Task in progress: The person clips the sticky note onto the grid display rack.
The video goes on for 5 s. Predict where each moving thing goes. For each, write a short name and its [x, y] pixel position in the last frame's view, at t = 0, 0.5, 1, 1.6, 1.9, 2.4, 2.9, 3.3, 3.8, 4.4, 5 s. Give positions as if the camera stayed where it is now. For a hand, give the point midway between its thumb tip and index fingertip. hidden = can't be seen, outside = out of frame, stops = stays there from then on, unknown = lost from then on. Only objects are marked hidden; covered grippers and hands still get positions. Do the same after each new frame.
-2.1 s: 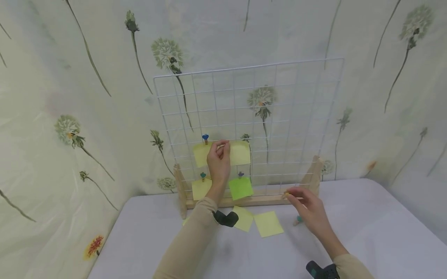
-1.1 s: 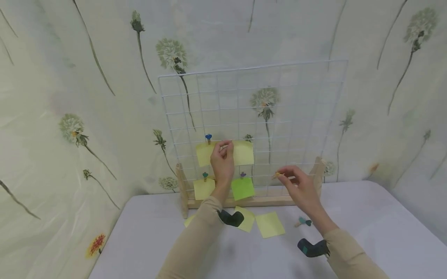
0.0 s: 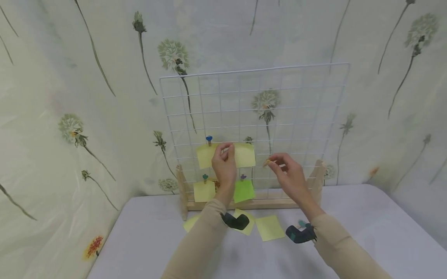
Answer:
yellow-topped wooden clip: [267, 163] [266, 155] [264, 147] [261, 142] [257, 140] [252, 139] [249, 139] [247, 139] stops
right hand: [276, 160] [275, 153] [273, 145] [270, 139] [266, 139] [262, 138] [258, 137] [255, 136] [254, 136] stops

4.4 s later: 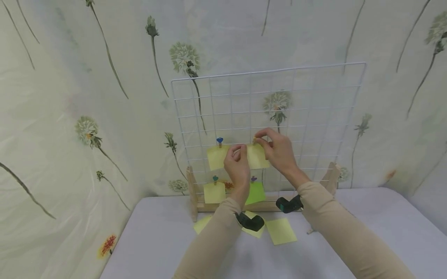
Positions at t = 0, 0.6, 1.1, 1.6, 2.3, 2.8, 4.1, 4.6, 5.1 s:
left hand: [253, 145] [252, 145] [252, 145] [252, 145] [252, 146] [251, 147] [252, 155] [253, 159] [253, 163]
right hand: [263, 138] [262, 138] [261, 139] [260, 138] [260, 137] [262, 136] [278, 153] [284, 160] [286, 167]

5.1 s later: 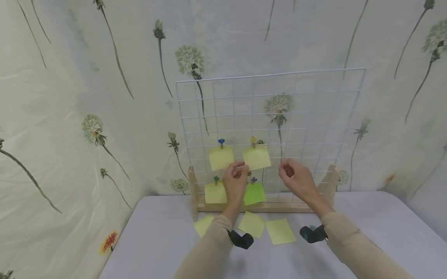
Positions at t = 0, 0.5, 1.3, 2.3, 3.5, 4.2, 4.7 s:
left hand: [254, 164] [258, 171] [271, 199] [275, 217] [277, 221] stops
right hand: [287, 168] [292, 176] [302, 187] [342, 210] [347, 215] [346, 215] [342, 216]

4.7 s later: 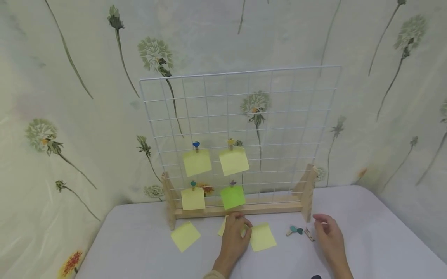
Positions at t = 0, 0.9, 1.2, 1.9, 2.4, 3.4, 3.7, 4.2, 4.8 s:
pale yellow sticky note: [263, 237] [262, 236] [262, 233] [262, 231] [262, 231] [258, 231] [258, 230] [261, 228] [262, 207]
dark green-topped wooden clip: [300, 231] [300, 231] [300, 231] [297, 228] [299, 223] [304, 219] [307, 220] [307, 220] [310, 217]
left hand: [257, 225] [258, 222] [259, 219] [258, 217] [257, 216] [257, 213] [257, 212] [260, 209] [260, 194]
right hand: [321, 214] [309, 217] [305, 220] [303, 223] [305, 218] [312, 215] stops

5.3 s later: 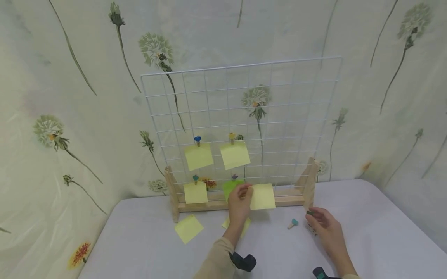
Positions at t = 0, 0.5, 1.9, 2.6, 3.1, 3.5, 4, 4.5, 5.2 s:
pale yellow sticky note: [263, 196] [264, 193] [264, 183] [265, 185] [266, 188] stops
dark green-topped wooden clip: [309, 212] [309, 211] [292, 193] [279, 181] [274, 175] [270, 174] [268, 174] stops
left hand: [259, 184] [261, 181] [263, 174] [264, 174] stops
right hand: [314, 208] [315, 206] [300, 192] [287, 178] [282, 172] [278, 171] [275, 172] stops

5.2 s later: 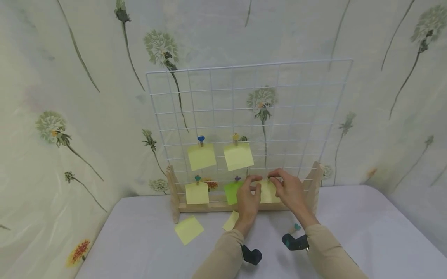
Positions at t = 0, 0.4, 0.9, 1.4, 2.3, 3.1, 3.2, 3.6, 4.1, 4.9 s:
left hand: [268, 180] [268, 180] [268, 180] [262, 185] [231, 208] [194, 210] [191, 212] [189, 219] [188, 222] [185, 222]
right hand: [276, 175] [276, 174] [277, 173] [283, 180] [303, 211] [319, 215] [321, 215] [328, 216] [323, 218] [312, 226]

